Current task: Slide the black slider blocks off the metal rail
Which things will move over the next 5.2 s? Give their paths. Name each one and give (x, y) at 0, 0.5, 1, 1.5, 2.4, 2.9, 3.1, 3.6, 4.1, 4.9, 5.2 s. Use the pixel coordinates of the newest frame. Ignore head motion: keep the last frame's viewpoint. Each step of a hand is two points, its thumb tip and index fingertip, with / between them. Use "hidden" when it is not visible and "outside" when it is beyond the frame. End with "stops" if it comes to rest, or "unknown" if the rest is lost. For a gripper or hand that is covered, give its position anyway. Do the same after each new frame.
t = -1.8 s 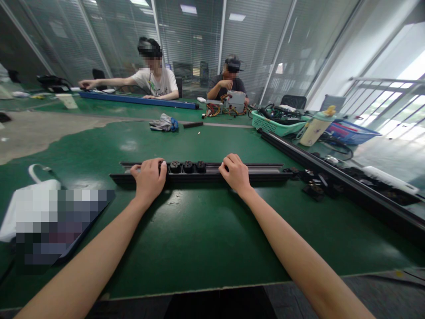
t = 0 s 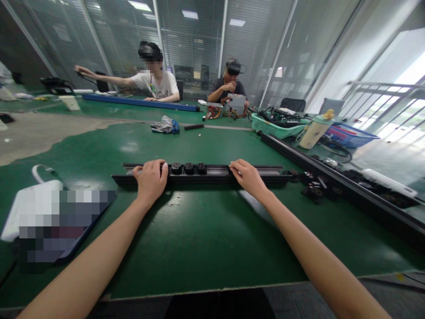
black slider block: (237, 170) (237, 170) (238, 170) (239, 170) (241, 171) (243, 171) (243, 171) (243, 171) (245, 171) (248, 170) (249, 170)
right hand: (232, 168)/(228, 171) (235, 169)/(227, 169) (235, 169)/(228, 170) (236, 169)/(230, 170) (238, 169)/(232, 170) (240, 169)/(233, 170) (240, 169)/(234, 170) (240, 169)/(234, 170) (242, 169)/(236, 170) (245, 169)/(239, 170) (247, 169)/(242, 170)

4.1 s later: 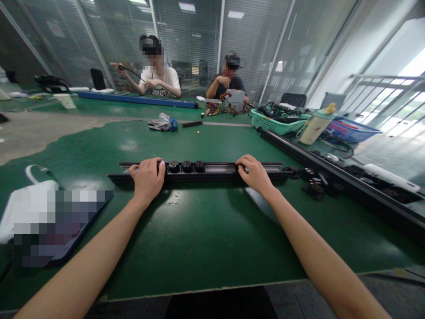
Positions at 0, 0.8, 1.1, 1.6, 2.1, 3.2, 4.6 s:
right hand: (240, 166)/(234, 168) (243, 166)/(238, 168) (246, 166)/(241, 168) (246, 166)/(241, 167) (246, 166)/(241, 168) (243, 165)/(240, 168) (248, 165)/(246, 168)

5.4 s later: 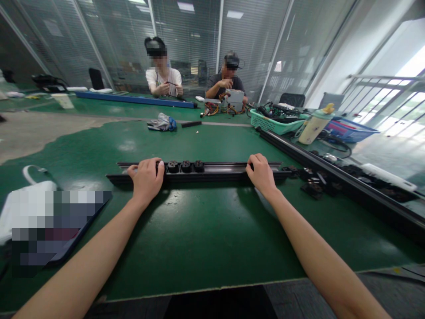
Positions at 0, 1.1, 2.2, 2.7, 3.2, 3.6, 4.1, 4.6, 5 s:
black slider block: (252, 167) (253, 166) (255, 166) (256, 166) (258, 165) (261, 165) hidden hidden hidden
right hand: (249, 165)/(247, 167) (250, 165)/(248, 166) (254, 165)/(246, 166) (256, 165)/(247, 165) (258, 165)/(250, 163) (260, 164)/(256, 162) (262, 165)/(257, 161) stops

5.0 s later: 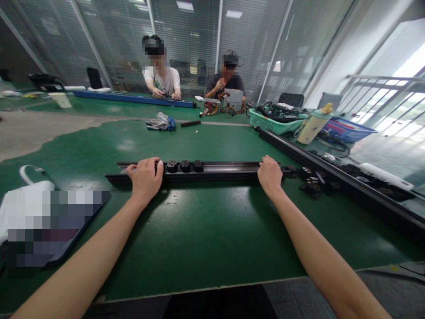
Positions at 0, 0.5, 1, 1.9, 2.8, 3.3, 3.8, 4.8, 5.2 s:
right hand: (264, 164)/(258, 161) (267, 166)/(260, 165) (266, 165)/(260, 164) (268, 165)/(262, 162) (271, 165)/(265, 162) (272, 165)/(266, 164) (272, 165)/(265, 165) (276, 166)/(269, 164) (275, 165)/(269, 164)

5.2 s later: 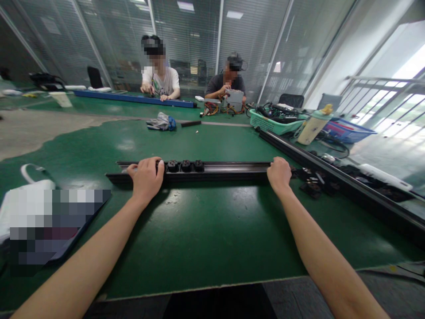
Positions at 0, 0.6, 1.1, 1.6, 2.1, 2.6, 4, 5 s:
right hand: (275, 165)/(269, 164) (276, 165)/(271, 164) (277, 166)/(272, 165) (280, 166)/(276, 162) (281, 167)/(275, 161) (283, 165)/(278, 159) (293, 166)/(289, 162) (248, 160)/(245, 154)

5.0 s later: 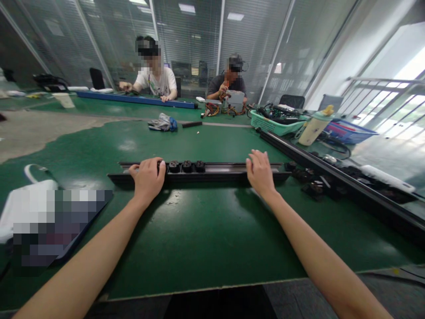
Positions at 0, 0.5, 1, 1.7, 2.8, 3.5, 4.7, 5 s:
right hand: (249, 161)/(246, 155) (196, 182)/(191, 166) (196, 178)/(191, 166) (192, 181)/(193, 166) stops

